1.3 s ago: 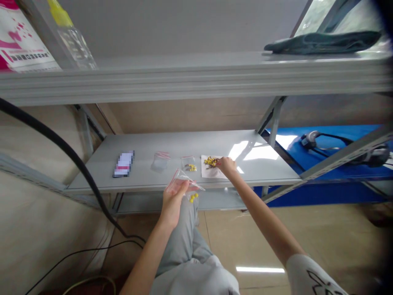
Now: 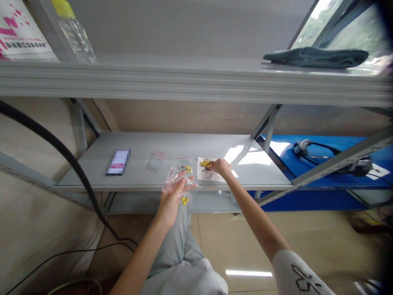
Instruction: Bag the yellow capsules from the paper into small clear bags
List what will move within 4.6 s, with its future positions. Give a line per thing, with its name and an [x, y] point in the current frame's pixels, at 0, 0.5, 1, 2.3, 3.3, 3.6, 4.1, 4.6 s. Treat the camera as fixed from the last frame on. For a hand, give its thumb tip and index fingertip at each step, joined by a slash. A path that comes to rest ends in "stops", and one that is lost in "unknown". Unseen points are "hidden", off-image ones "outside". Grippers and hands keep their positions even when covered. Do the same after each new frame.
small clear zip bag with capsules: [181, 185] [182, 189] [183, 192] [185, 187] [182, 176] [182, 176] [181, 185] [188, 189]
small capsule: [209, 167] [196, 167] [187, 185] hidden hidden hidden hidden hidden
small capsule: hidden hidden hidden hidden hidden [213, 166] [201, 165] [188, 186]
left hand: [186, 179]/[184, 173] [192, 187]/[188, 192] [185, 192]/[190, 185] [187, 176]/[190, 173] [178, 168]/[180, 166] [181, 169]/[183, 167] [191, 182]/[189, 186] [188, 189]/[193, 184]
right hand: [208, 168]/[215, 166] [197, 168]/[198, 169] [188, 187]/[189, 186] [232, 174]/[228, 171] [215, 167]/[217, 166] [214, 166]/[217, 166] [203, 167]/[203, 169] [188, 188]/[185, 192]

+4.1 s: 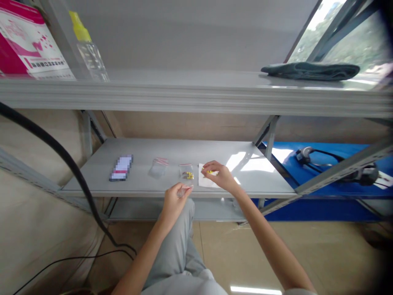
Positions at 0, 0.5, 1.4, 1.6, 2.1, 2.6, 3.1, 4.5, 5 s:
small clear zip bag with capsules: [183, 192] [190, 196] [184, 192] [183, 190] [191, 198] [194, 202] [194, 198] [188, 201] [185, 202]
small capsule: [203, 171] [190, 193] hidden hidden hidden hidden hidden hidden hidden
small capsule: hidden hidden [218, 176] [220, 176] [193, 193] hidden hidden hidden hidden
left hand: [193, 189]/[191, 192] [189, 195]/[195, 190] [189, 184]/[190, 185] [192, 188]/[191, 189] [195, 197]/[199, 192] [194, 192]/[196, 191] [189, 191]/[190, 193] [184, 187]/[186, 189] [182, 190]/[186, 192]
right hand: [204, 174]/[204, 176] [190, 195]/[187, 198] [221, 177]/[222, 177] [222, 176]/[222, 176] [193, 195]/[192, 196] [197, 194]/[195, 186] [199, 186]/[196, 188] [192, 187]/[191, 193] [190, 190]/[188, 194]

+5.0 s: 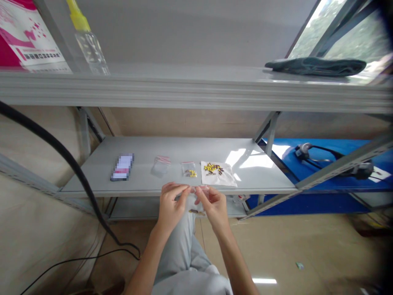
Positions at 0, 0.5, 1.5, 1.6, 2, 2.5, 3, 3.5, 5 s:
small clear zip bag with capsules: [195, 202] [195, 201] [202, 200] [197, 199] [195, 172] [187, 168] stops
empty clear zip bag: hidden hidden hidden hidden hidden [161, 165] [162, 166] [163, 167] [185, 170]
left hand: [190, 189]/[193, 191] [189, 189]/[195, 194] [195, 188]/[196, 191] [191, 185]/[192, 187] [184, 179]/[178, 170] [166, 175]/[166, 169] [164, 174]/[166, 174] [167, 170]/[169, 167] [178, 170]/[182, 169]
right hand: [198, 189]/[196, 193] [200, 190]/[194, 194] [200, 188]/[199, 190] [196, 188]/[196, 191] [196, 170]/[197, 172] [193, 170]/[195, 163] [197, 172]/[194, 167] [194, 171]/[191, 168] [193, 168]/[190, 169]

